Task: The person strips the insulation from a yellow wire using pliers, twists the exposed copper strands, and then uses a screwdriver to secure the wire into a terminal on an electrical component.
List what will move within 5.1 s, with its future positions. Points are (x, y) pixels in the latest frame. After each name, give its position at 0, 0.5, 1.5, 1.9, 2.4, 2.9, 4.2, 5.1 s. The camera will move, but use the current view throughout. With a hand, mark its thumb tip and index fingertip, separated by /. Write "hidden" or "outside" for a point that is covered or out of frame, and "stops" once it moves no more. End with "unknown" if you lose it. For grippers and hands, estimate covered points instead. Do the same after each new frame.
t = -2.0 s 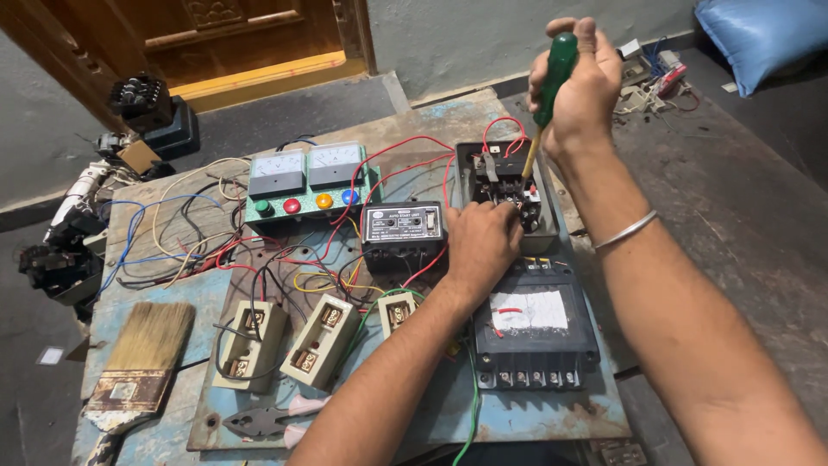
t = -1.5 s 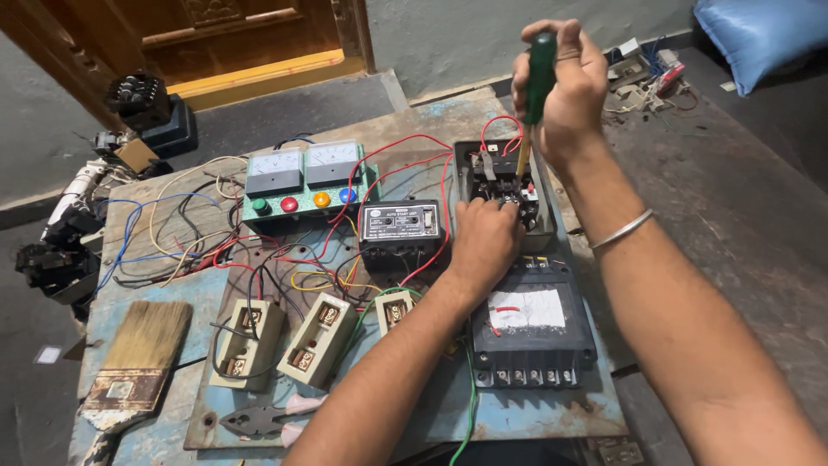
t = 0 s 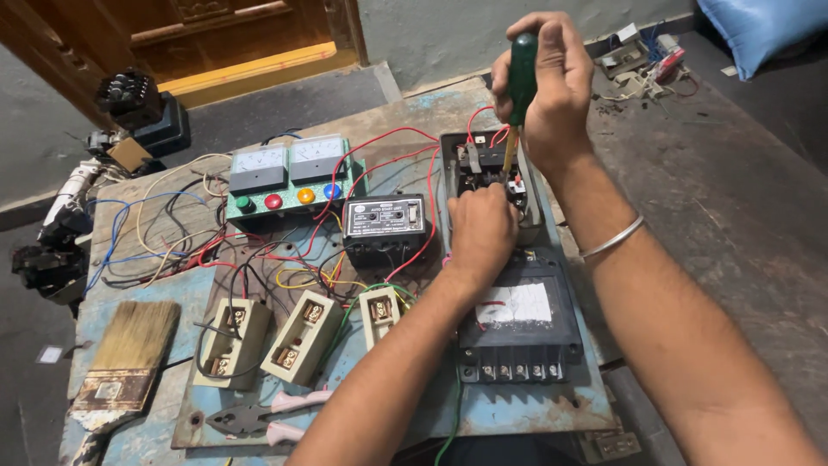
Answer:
left hand: (509, 204)/(503, 206) (500, 214)/(496, 207) (507, 227)/(497, 217) (504, 219)/(496, 213) (512, 219)/(498, 211) (513, 229)/(507, 218) (508, 225)/(493, 209) (501, 217)/(494, 207)
right hand: (557, 23)/(519, 40) (568, 27)/(523, 47) (543, 45)/(530, 41) (575, 27)/(538, 39) (578, 29)/(525, 56) (578, 15)/(525, 41) (513, 42)/(544, 16) (482, 30)/(492, 69)

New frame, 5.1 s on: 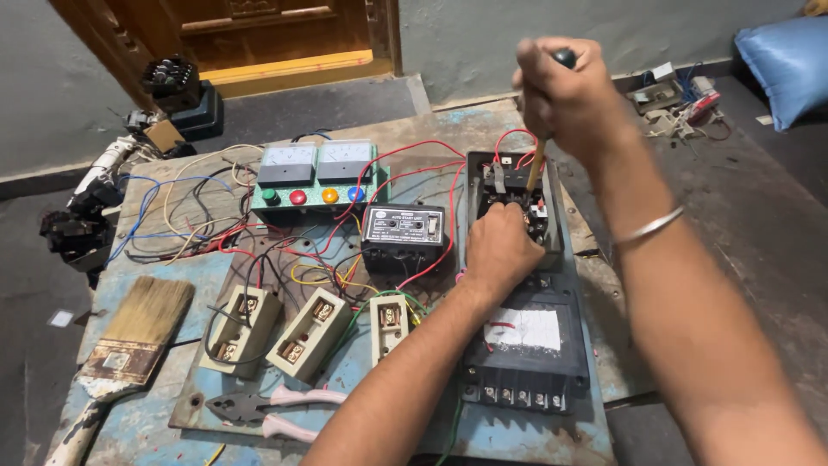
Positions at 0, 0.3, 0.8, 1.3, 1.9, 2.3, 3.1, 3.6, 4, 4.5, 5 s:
green-handled screwdriver: (543, 135) (538, 130) (550, 129) (535, 140) (539, 124) (533, 125) (525, 133) (559, 129) (547, 132) (558, 142) (533, 136)
left hand: (522, 235)/(515, 225) (519, 230)/(513, 222) (513, 228)/(510, 221) (514, 231)/(510, 222) (525, 235)/(514, 222) (518, 232)/(512, 220) (513, 228)/(509, 225) (551, 165)/(541, 145) (537, 161)/(540, 146) (548, 168)/(558, 159) (539, 158)/(548, 153)
right hand: (526, 53)/(531, 91) (550, 38)/(527, 89) (584, 22)/(562, 68) (528, 68)/(530, 113) (556, 43)/(539, 78) (538, 54)/(523, 66) (488, 51)/(520, 83) (583, 50)/(578, 69) (526, 86)/(557, 76) (589, 34)/(589, 104) (548, 101)/(529, 72)

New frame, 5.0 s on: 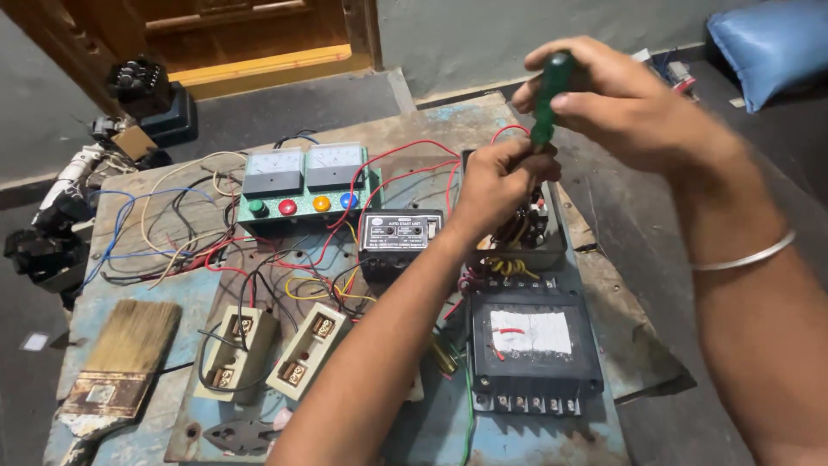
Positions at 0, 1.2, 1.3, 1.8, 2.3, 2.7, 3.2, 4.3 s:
green-handled screwdriver: (541, 137) (562, 144) (561, 146) (563, 148) (558, 146) (552, 135) (556, 137) (564, 143)
left hand: (545, 159)/(554, 154) (551, 170)/(558, 161) (554, 172)/(562, 163) (547, 177)/(558, 162) (547, 169)/(559, 163) stops
right hand: (562, 102)/(539, 70) (561, 126)/(555, 80) (557, 126)/(547, 93) (596, 68)/(594, 116) (568, 75)/(584, 109) (575, 20)/(563, 61) (596, 19)/(581, 69) (606, 20)/(589, 74)

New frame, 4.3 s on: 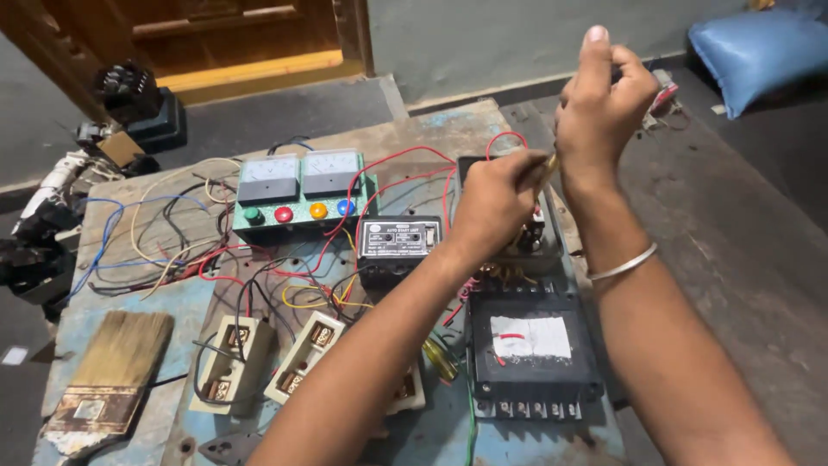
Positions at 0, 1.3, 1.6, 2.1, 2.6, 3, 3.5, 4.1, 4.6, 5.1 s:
green-handled screwdriver: (559, 150) (745, 236) (723, 270) (682, 273) (651, 273) (609, 295) (656, 282) (621, 237) (615, 230) (606, 219)
coiled yellow wire: (508, 272) (508, 272) (508, 272) (508, 272) (508, 272) (508, 272) (508, 272) (508, 272) (508, 272) (496, 243)
left hand: (541, 171)/(547, 156) (536, 263)/(537, 258) (533, 275)/(548, 258) (524, 277)/(542, 281) (526, 277)/(543, 275) (543, 260)/(539, 248) (529, 269)/(541, 258) (517, 270)/(511, 263) (489, 234)/(498, 226) (492, 233)/(498, 224)
right hand: (599, 31)/(583, 83) (780, 152)/(773, 227) (738, 213)/(739, 263) (756, 221)/(745, 265) (643, 253)/(659, 283) (594, 294)/(596, 287) (645, 262)/(638, 268) (694, 151)/(670, 191) (681, 160)/(663, 200) (691, 143)/(664, 179)

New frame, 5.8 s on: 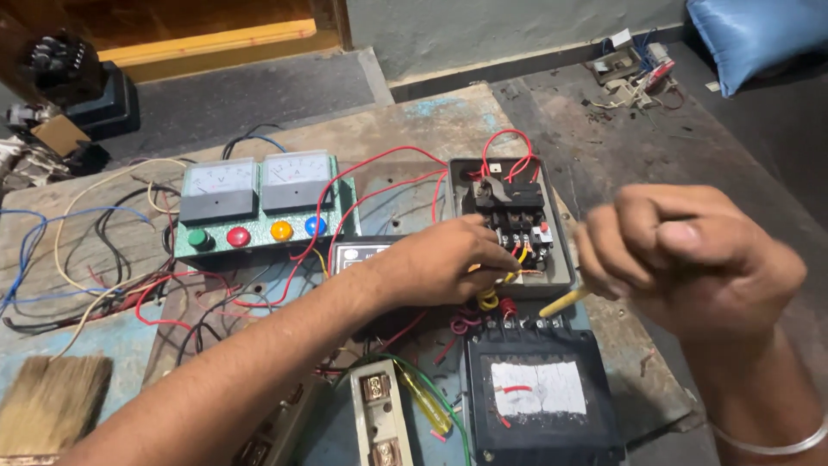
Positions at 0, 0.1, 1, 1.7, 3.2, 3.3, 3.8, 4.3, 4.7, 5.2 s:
green-handled screwdriver: (602, 282) (597, 280) (592, 300) (586, 268) (629, 346) (612, 342) (612, 395) stops
coiled yellow wire: (498, 287) (499, 291) hidden (512, 278) (511, 278) (512, 279) (520, 297) (523, 272) (513, 279) (512, 280)
left hand: (498, 286)/(514, 274) (500, 286)/(519, 273) (524, 307)/(516, 305) (479, 307)/(490, 294) (482, 309)/(508, 290) (481, 308)/(507, 299) (496, 304)/(511, 296) (507, 300)/(513, 286) (559, 430)/(514, 328) (563, 401)/(518, 322)
right hand: (684, 217)/(678, 260) (649, 190)/(640, 235) (747, 179)/(647, 254) (702, 189)/(640, 190) (631, 364)/(657, 349) (614, 367)/(635, 350) (583, 324)/(582, 306) (528, 302)/(535, 291) (524, 289)/(527, 297) (531, 287)/(541, 294)

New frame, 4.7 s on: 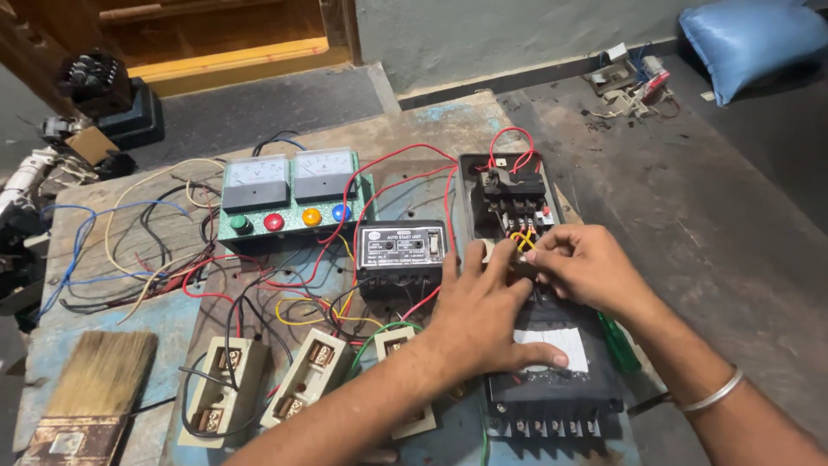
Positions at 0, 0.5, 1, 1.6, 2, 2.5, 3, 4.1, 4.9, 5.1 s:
coiled yellow wire: (521, 245) (520, 247) (524, 248) (521, 250) (519, 252) (518, 256) (519, 253) (519, 264) stops
left hand: (564, 369)/(523, 286) (568, 348)/(525, 285) (578, 344)/(532, 277) (561, 355)/(531, 282) (559, 352)/(531, 279) (557, 351)/(525, 281) (552, 355)/(527, 280) (553, 360)/(527, 276) stops
right hand: (531, 256)/(533, 264) (538, 254)/(546, 260) (540, 255)/(544, 256) (537, 258)/(543, 262) (537, 255)/(543, 264) (541, 258)/(541, 264) (541, 260)/(541, 267) (542, 272)/(541, 268) (542, 271)/(547, 269) (543, 265)/(546, 266)

